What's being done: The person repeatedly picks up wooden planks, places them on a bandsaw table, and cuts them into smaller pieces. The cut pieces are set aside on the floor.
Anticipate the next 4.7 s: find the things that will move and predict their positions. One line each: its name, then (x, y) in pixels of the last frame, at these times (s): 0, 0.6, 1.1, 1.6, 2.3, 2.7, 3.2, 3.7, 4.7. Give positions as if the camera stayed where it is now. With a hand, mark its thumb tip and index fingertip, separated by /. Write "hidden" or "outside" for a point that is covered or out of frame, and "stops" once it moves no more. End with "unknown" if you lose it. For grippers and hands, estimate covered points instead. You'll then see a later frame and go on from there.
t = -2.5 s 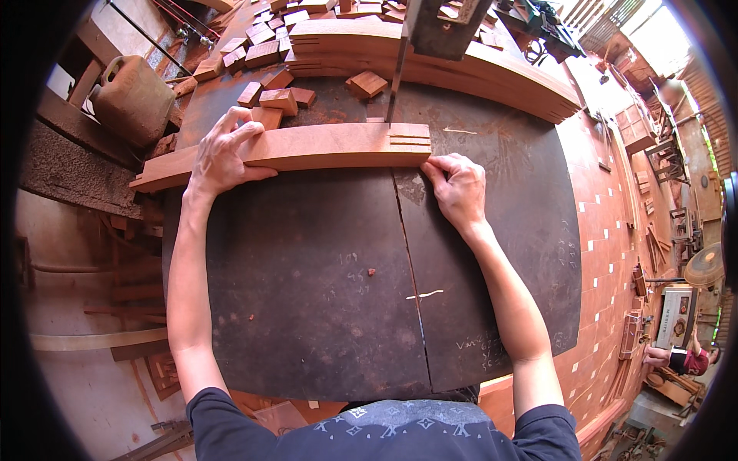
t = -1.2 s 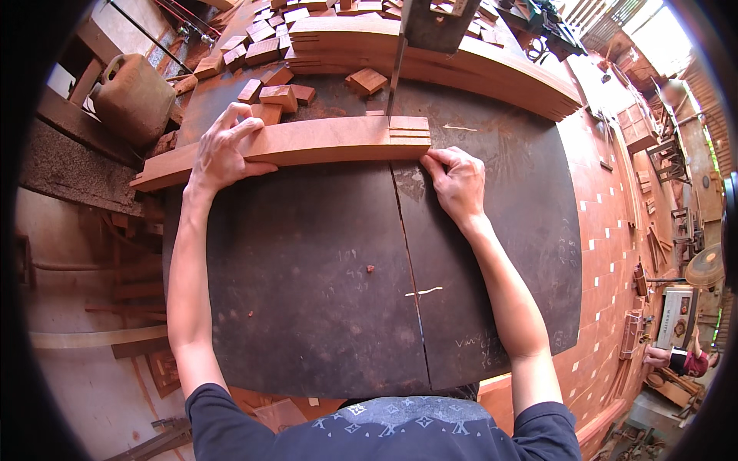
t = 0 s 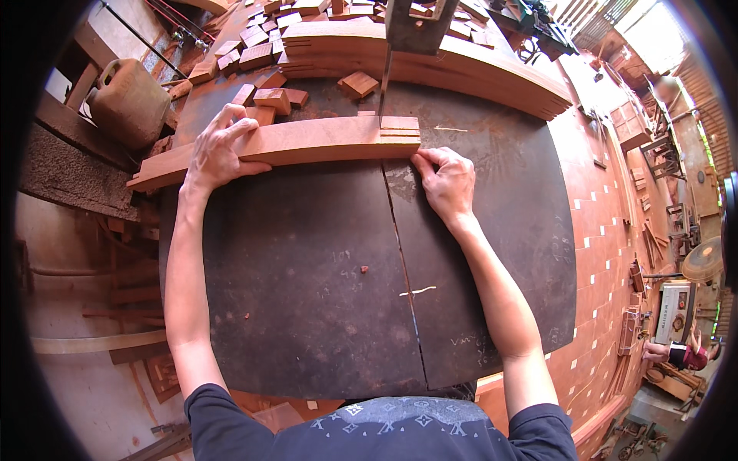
long slotted wooden plank: (281, 142) (266, 147) (265, 145) (266, 143) (263, 142) (263, 140) (255, 163) (279, 237) (548, 364)
left hand: (264, 166)/(254, 126) (246, 170)/(239, 129) (245, 168)/(237, 127) (248, 166)/(239, 126) (250, 165)/(238, 126) (249, 165)/(239, 125) (239, 188)/(228, 149) (290, 245)/(279, 208) (486, 336)/(514, 320)
right hand: (414, 155)/(417, 150) (398, 158)/(410, 157) (396, 156)/(412, 156) (397, 154)/(413, 153) (395, 153)/(411, 155) (396, 150)/(410, 153) (391, 179)/(413, 165) (414, 261)/(436, 215) (510, 420)/(510, 428)

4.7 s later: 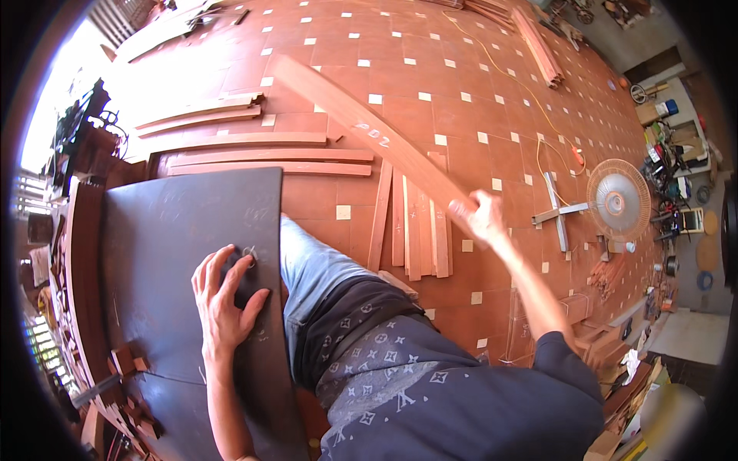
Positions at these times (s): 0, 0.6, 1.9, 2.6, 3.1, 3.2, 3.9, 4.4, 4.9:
long slotted wooden plank: (383, 138) (430, 204) hidden hidden hidden hidden hidden hidden hidden
long slotted wooden plank: (81, 282) (81, 282) (81, 282) (86, 284) (140, 194) (152, 196) (151, 295) (147, 305) (137, 301)
small thin wooden offcut: (141, 364) (141, 364) (141, 364) (141, 364) (141, 364) (141, 364) (141, 364) (142, 348) hidden
left hand: (261, 293)/(243, 259) (254, 282)/(232, 251) (253, 327)/(224, 305) (218, 432)/(195, 434) (233, 395)/(200, 393) (249, 387)/(196, 381) (223, 371)/(204, 380) (223, 373)/(197, 384) (197, 378)/(181, 389)
right hand: (447, 205)/(472, 193) (425, 226)/(438, 239) (123, 173)/(115, 158) (88, 282)/(79, 258) (90, 192)/(115, 200) (107, 193)/(130, 195) (141, 292)/(145, 265) (150, 329)/(148, 303) (108, 280)/(103, 253)

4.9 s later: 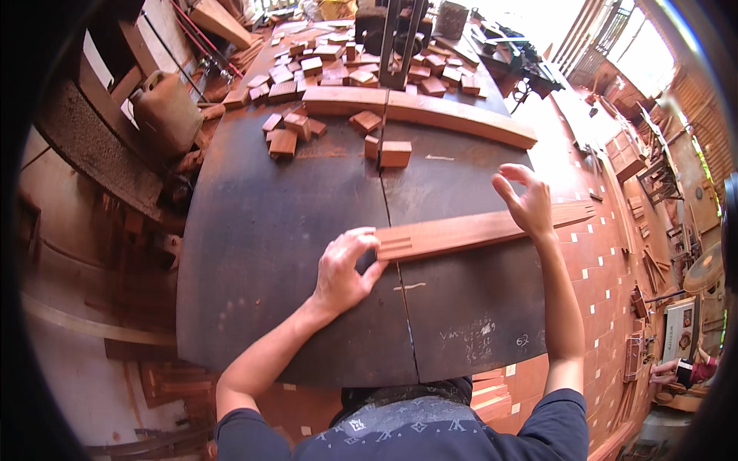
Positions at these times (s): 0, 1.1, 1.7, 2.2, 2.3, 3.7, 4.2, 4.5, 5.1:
long slotted wooden plank: (490, 228) (470, 181) (463, 172) (461, 169) stops
left hand: (383, 264)/(376, 245) (353, 195)/(349, 191) (352, 187)/(348, 187) stops
right hand: (492, 179)/(504, 168) (467, 201)/(493, 172) (465, 194)/(491, 165) (466, 192)/(492, 164) (466, 192)/(492, 164) (468, 191)/(491, 162) (458, 192)/(485, 166) stops

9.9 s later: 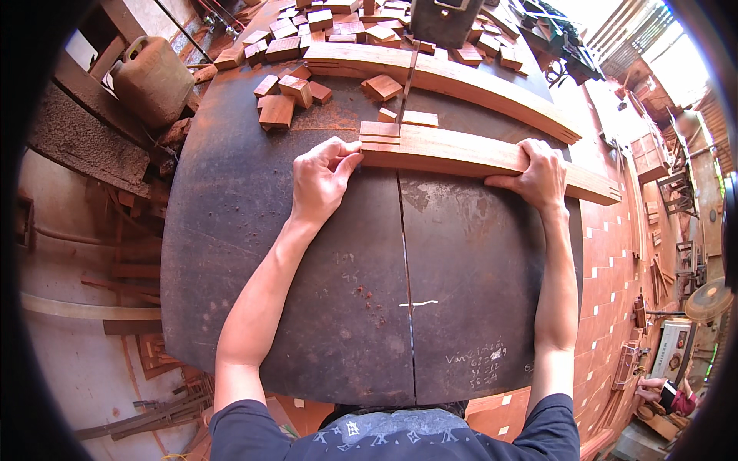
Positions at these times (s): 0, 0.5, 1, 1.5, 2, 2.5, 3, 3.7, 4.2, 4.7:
long slotted wooden plank: (497, 157) (497, 154) (498, 154) (513, 156) stops
left hand: (359, 154)/(352, 155) (359, 151)/(355, 151) (360, 151)/(358, 147) (381, 153)/(375, 149) (382, 150)/(375, 149) (380, 148)/(376, 143) (379, 149)/(375, 146) (377, 146)/(367, 145) (378, 146)/(365, 147) (378, 147)/(360, 149)
right hand: (486, 181)/(522, 153) (486, 177)/(522, 152) (487, 178)/(520, 149) (502, 176)/(531, 147) stops

